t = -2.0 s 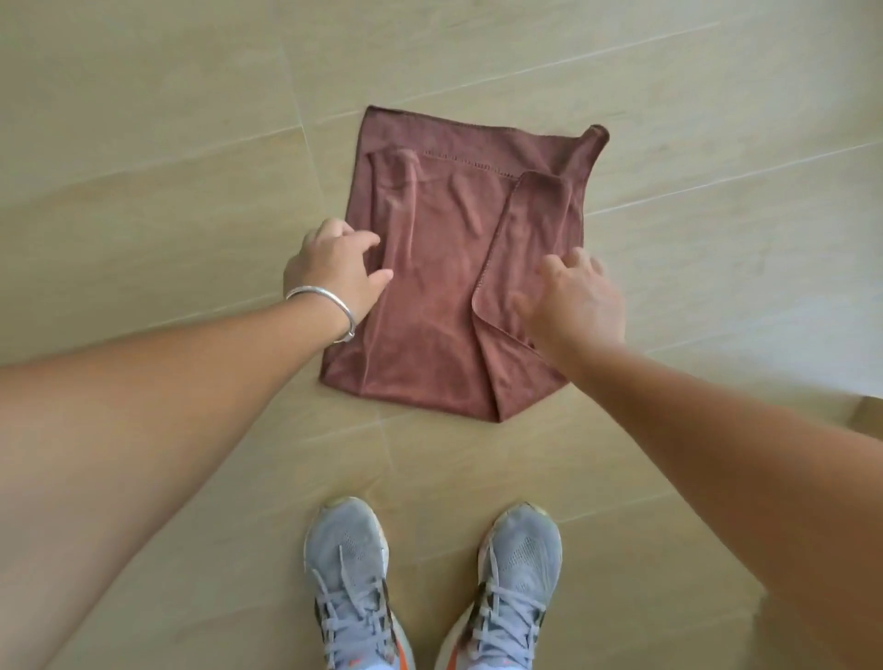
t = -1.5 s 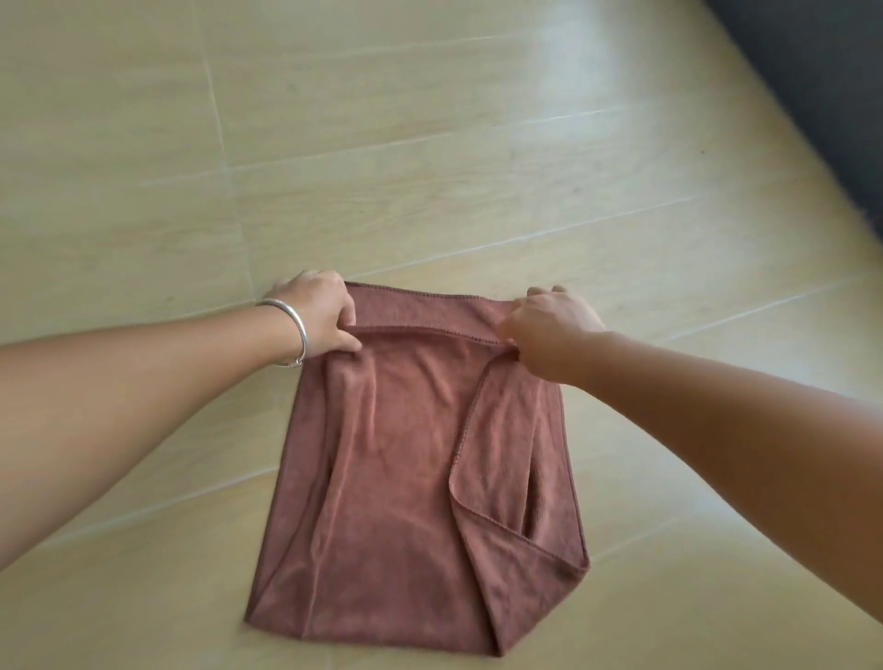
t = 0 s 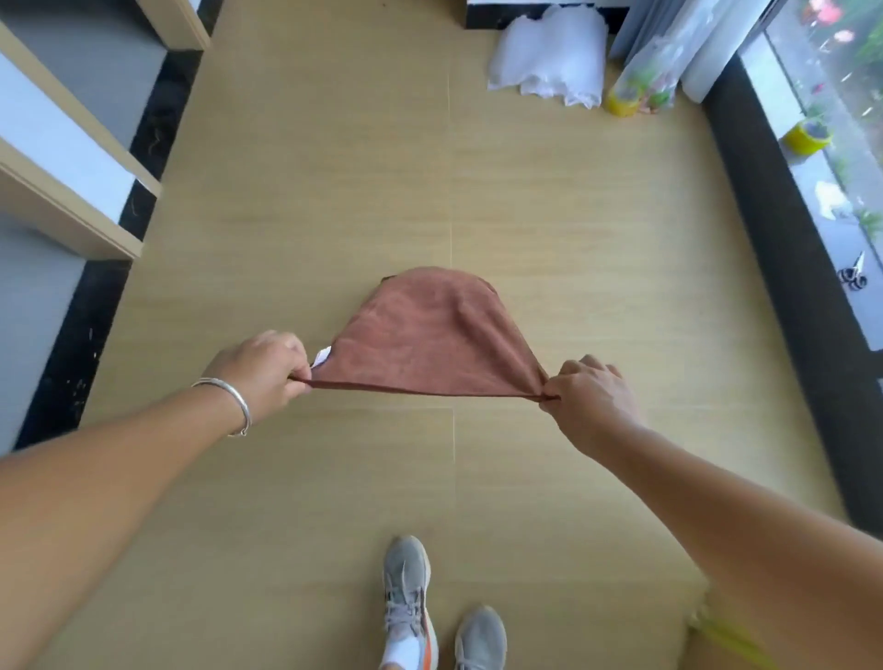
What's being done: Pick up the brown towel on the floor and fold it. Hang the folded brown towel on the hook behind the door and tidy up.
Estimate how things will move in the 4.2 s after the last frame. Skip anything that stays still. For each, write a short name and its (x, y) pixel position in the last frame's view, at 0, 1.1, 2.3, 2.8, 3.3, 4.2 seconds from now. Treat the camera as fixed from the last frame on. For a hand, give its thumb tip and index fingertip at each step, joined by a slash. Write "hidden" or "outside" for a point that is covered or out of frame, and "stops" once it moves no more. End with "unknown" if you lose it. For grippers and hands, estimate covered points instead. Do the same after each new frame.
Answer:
brown towel: (432, 338) (434, 483) (431, 432) (430, 424) (418, 404) hidden
left hand: (310, 382)/(307, 385) (370, 423)/(372, 422) (391, 500)/(399, 469) (369, 479)/(371, 470) (314, 348)/(317, 354) unknown
right hand: (540, 393)/(536, 393) (493, 413)/(493, 412) (467, 493)/(458, 463) (477, 472)/(480, 461) (505, 363)/(516, 358) unknown

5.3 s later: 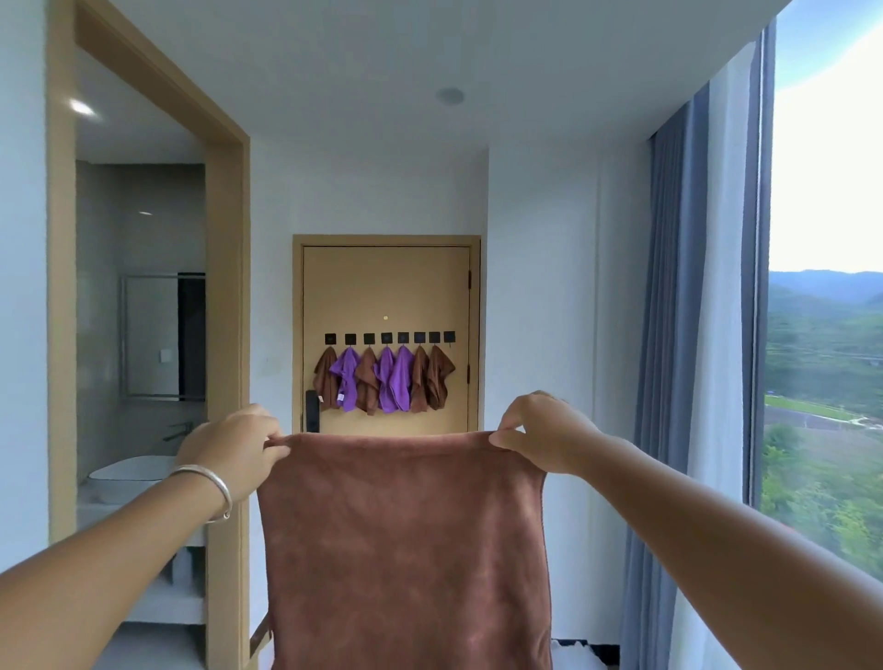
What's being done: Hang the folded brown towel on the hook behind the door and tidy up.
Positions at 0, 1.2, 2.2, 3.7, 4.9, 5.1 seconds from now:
brown towel: (407, 555) (393, 429) (416, 400) (443, 376) (453, 378) (453, 379)
left hand: (290, 441)/(279, 456) (345, 381)/(343, 382) (387, 362)/(384, 364) (429, 344)/(436, 341) (445, 363)/(438, 361) (444, 370)/(439, 366)
right hand: (494, 429)/(505, 437) (433, 378)/(440, 380) (445, 362)/(450, 368) (457, 344)/(458, 345) (455, 360)/(454, 359) (454, 357)/(453, 358)

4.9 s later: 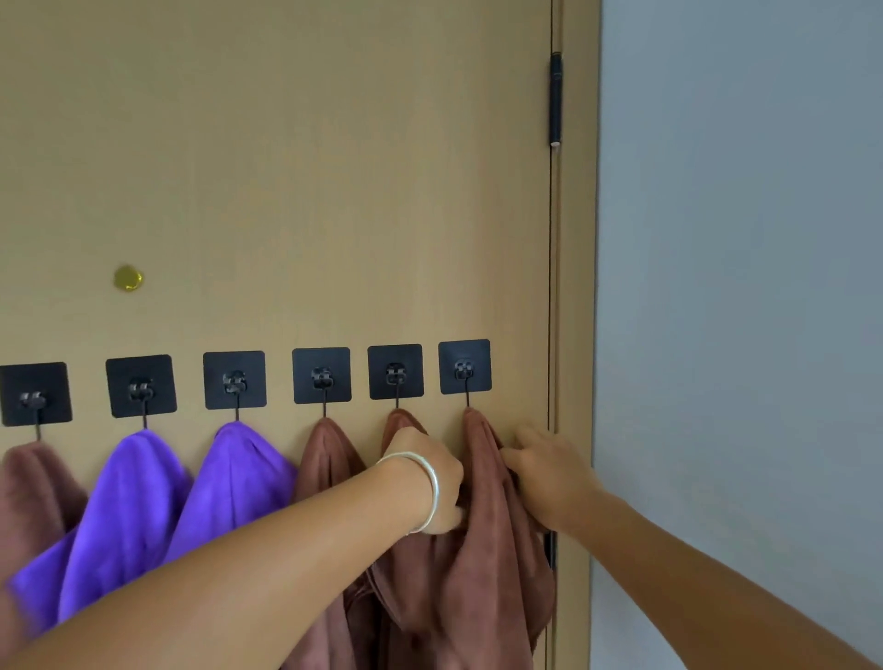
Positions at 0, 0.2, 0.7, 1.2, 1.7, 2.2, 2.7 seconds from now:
brown towel: (494, 553) (497, 557) (495, 588) (498, 547) stops
left hand: (465, 503)/(428, 485) (464, 538)/(431, 504) (468, 625)/(457, 563) (329, 573)/(285, 524) (313, 597)/(291, 577) (143, 663)/(144, 615) (41, 654)/(48, 573)
right hand: (503, 469)/(492, 458) (504, 463)/(490, 460) (456, 474)/(437, 454) (365, 544)/(361, 542) (358, 582)/(361, 539) (355, 588)/(363, 546) (162, 652)/(151, 587)

